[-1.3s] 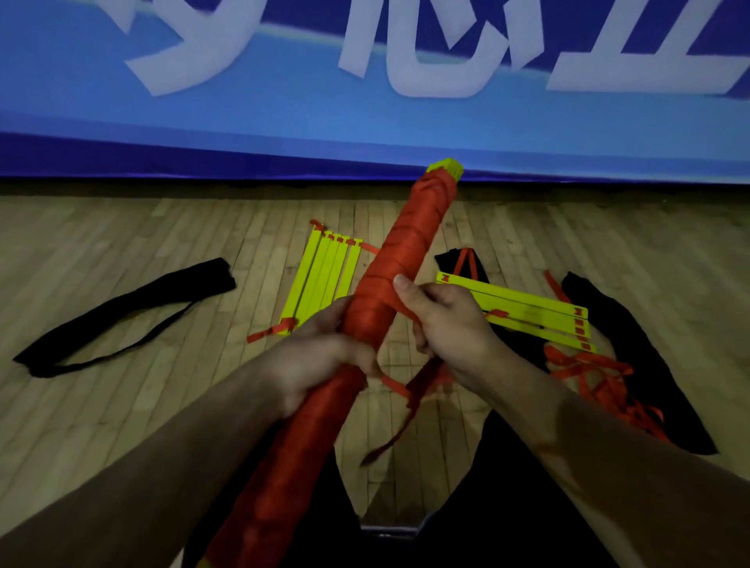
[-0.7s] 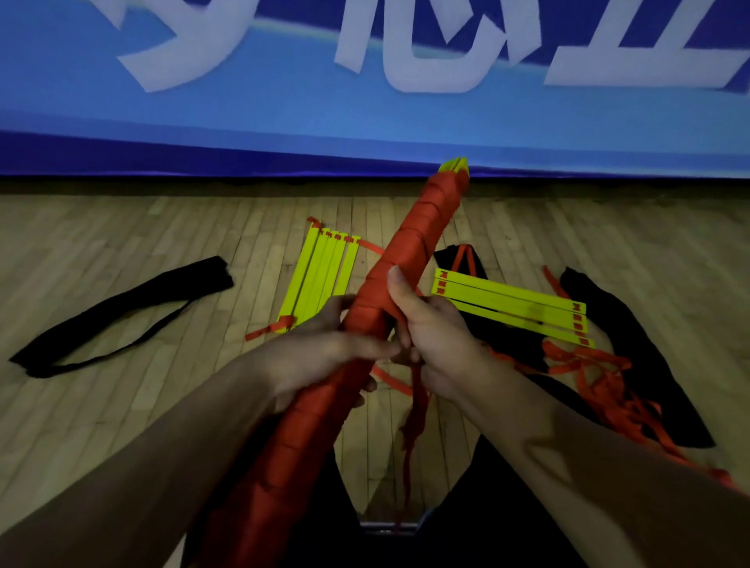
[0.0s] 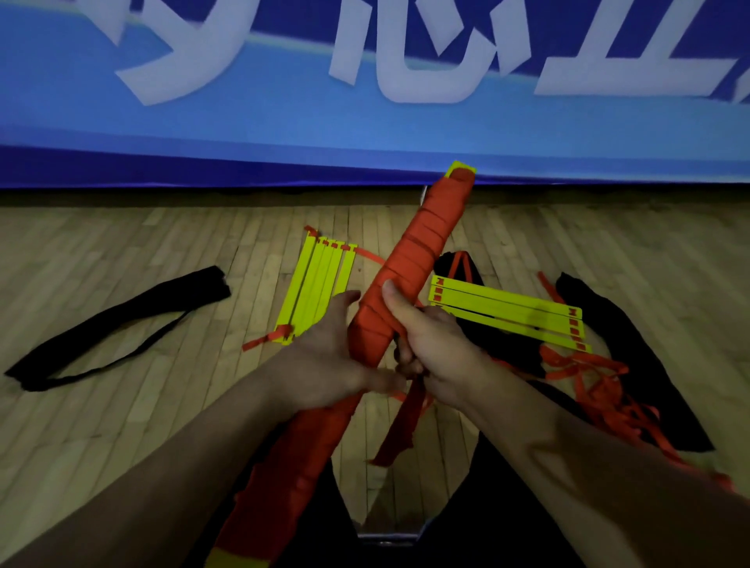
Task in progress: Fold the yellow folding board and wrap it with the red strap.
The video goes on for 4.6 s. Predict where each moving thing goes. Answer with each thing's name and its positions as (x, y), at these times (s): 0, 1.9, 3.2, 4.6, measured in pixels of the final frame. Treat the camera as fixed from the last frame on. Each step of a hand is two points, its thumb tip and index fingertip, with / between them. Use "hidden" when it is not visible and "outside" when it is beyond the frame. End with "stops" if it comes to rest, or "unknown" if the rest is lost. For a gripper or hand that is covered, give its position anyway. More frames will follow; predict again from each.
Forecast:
yellow folding board wrapped in red strap: (370, 337) (380, 306) (373, 356) (350, 340)
left hand: (404, 387)/(367, 289) (393, 342)/(376, 298) (388, 394)/(366, 332) (377, 368)/(352, 325)
right hand: (381, 281)/(393, 333) (417, 289)/(417, 326) (385, 309)/(394, 359) (389, 305)/(385, 357)

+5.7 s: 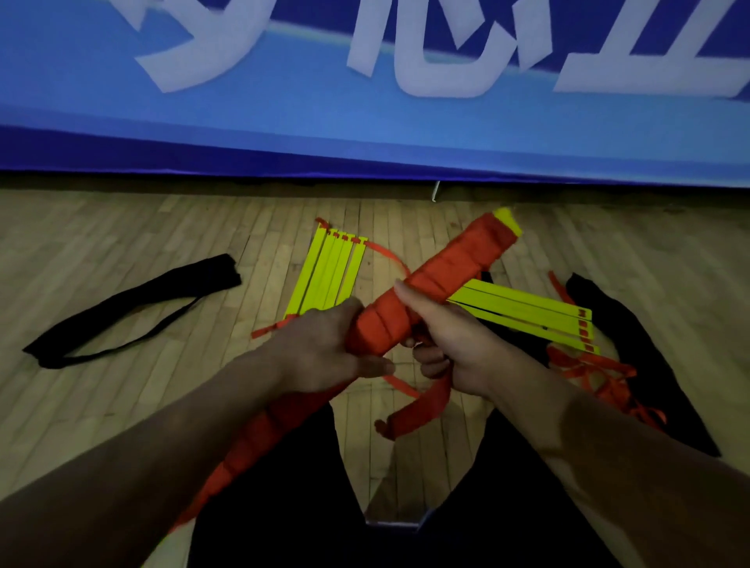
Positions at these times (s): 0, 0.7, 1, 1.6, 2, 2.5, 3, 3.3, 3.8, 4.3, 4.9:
yellow folding board wrapped in red strap: (366, 337) (387, 333) (376, 349) (361, 343) (367, 353) (366, 348) (365, 344) (372, 329) (373, 325) (364, 332) (360, 332)
left hand: (398, 366)/(366, 331) (396, 356)/(372, 303) (409, 342)/(391, 333) (386, 338)/(359, 328) (402, 371)/(371, 348) (406, 353)/(395, 344) (399, 340)/(379, 325) (381, 349)/(367, 298) (393, 353)/(370, 322) (381, 357)/(385, 337) (386, 367)/(381, 339)
right hand: (390, 281)/(402, 320) (402, 293)/(408, 313) (406, 293)/(419, 313) (391, 305)/(397, 327) (388, 277)/(400, 322) (398, 289)/(412, 323) (405, 294)/(426, 318) (399, 279)/(417, 309) (400, 275)/(415, 302) stops

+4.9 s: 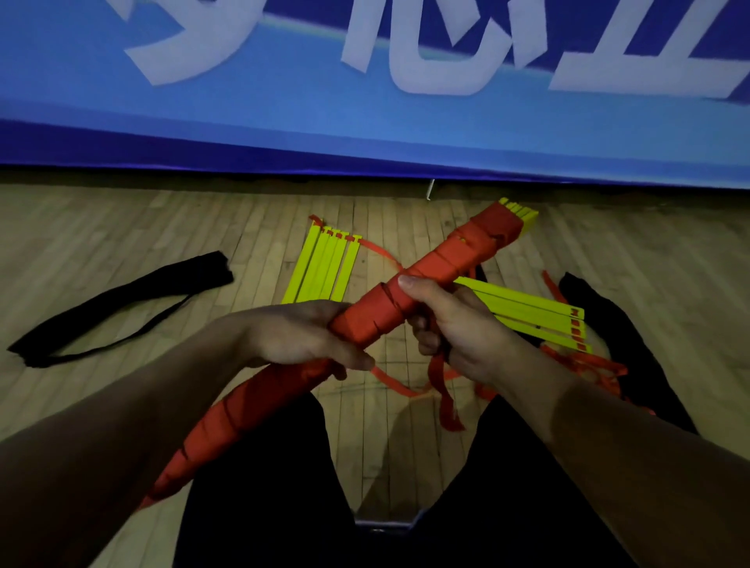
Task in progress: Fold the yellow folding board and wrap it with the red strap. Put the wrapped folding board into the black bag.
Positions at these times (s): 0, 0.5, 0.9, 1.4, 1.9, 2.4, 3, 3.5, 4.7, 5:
yellow folding board wrapped in red strap: (352, 331) (354, 348) (364, 340) (364, 344) (357, 342) (296, 345) (232, 289) (239, 290) (280, 237) (349, 277)
long black bag: (122, 296) (122, 296) (122, 296) (122, 296) (122, 296) (122, 296) (122, 296) (122, 296) (282, 222) (334, 256)
left hand: (378, 368)/(373, 339) (396, 348)/(389, 336) (396, 364)/(363, 313) (375, 369)/(364, 315) (382, 369)/(353, 338) (326, 368)/(322, 342) (258, 287)/(239, 291) (233, 267)/(229, 272) (281, 184)/(280, 183) (330, 222)/(330, 233)
right hand: (397, 277)/(404, 298) (419, 277)/(431, 305) (407, 286)/(426, 311) (401, 272)/(422, 313) (400, 263)/(408, 305) (334, 240)/(337, 258) (249, 217)/(255, 230) (248, 253)/(255, 257) (293, 188)/(298, 182) (336, 226)/(342, 219)

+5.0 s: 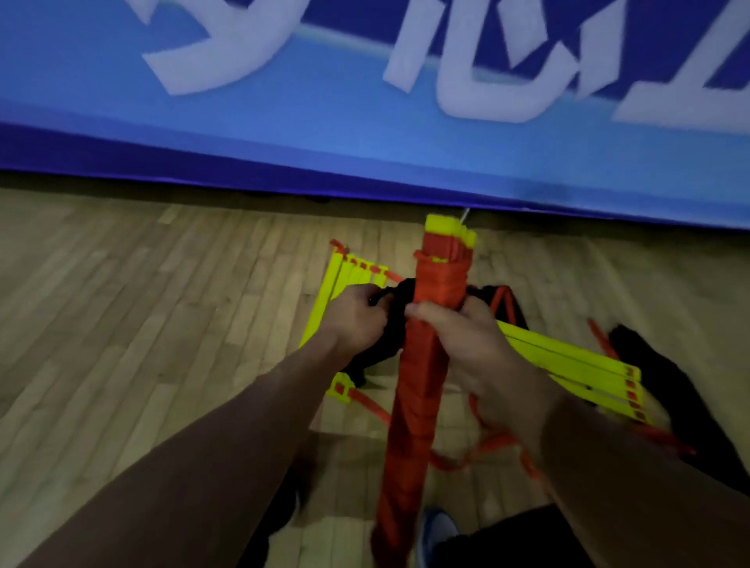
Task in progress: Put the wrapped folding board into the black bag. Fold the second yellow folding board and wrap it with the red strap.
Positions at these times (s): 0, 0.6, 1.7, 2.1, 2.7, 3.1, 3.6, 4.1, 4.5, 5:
yellow folding board wrapped in red strap: (420, 381) (456, 433) (441, 438) (442, 437) (468, 410) (398, 286) (96, 352) hidden hidden hidden
long black bag: (387, 330) (407, 387) (412, 348) (408, 322) (407, 342) (401, 421) (117, 420) outside hidden hidden
left hand: (389, 295)/(390, 311) (414, 345)/(418, 345) (433, 379)/(423, 378) (445, 384)/(424, 356) (417, 349)/(415, 366) (367, 289)/(367, 289) outside outside (272, 372)/(266, 374) (324, 348)/(306, 346)
right hand: (404, 310)/(410, 297) (426, 392)/(425, 378) (407, 378)/(414, 383) (425, 339)/(416, 355) (434, 336)/(420, 354) (419, 299)/(406, 306) (186, 218)/(171, 252) (36, 490)/(35, 530) (345, 349)/(341, 353) (352, 350)/(353, 360)

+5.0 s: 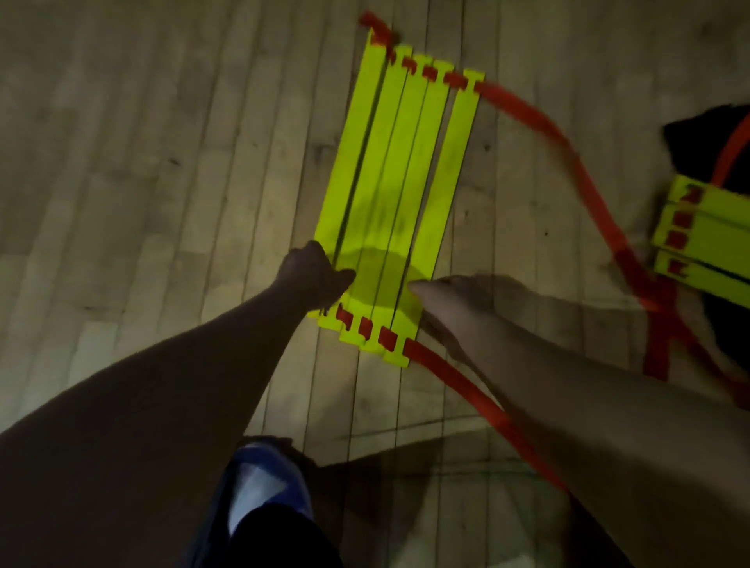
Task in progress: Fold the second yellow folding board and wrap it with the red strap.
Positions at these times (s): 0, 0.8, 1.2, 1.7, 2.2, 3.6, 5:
yellow slatted folding board with red strap: (395, 199) (525, 298) hidden outside outside hidden hidden
left hand: (357, 272)/(321, 261) (498, 399)/(506, 394) unknown
right hand: (414, 282)/(416, 296) (525, 383)/(518, 381) unknown

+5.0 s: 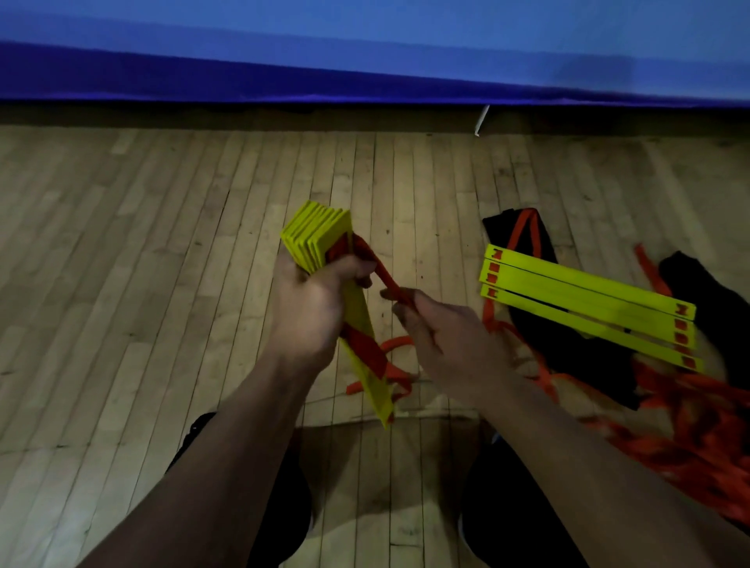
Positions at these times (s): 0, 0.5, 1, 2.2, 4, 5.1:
yellow slatted folding board with red strap: (346, 299) (364, 281) (311, 272) (318, 314) hidden outside
left hand: (366, 259)/(360, 250) (339, 216)/(349, 210) (266, 195)/(304, 214) (366, 289)/(284, 185) outside outside
right hand: (395, 312)/(389, 304) (368, 356)/(393, 342) (357, 368)/(393, 338) (385, 344)/(388, 310) unknown

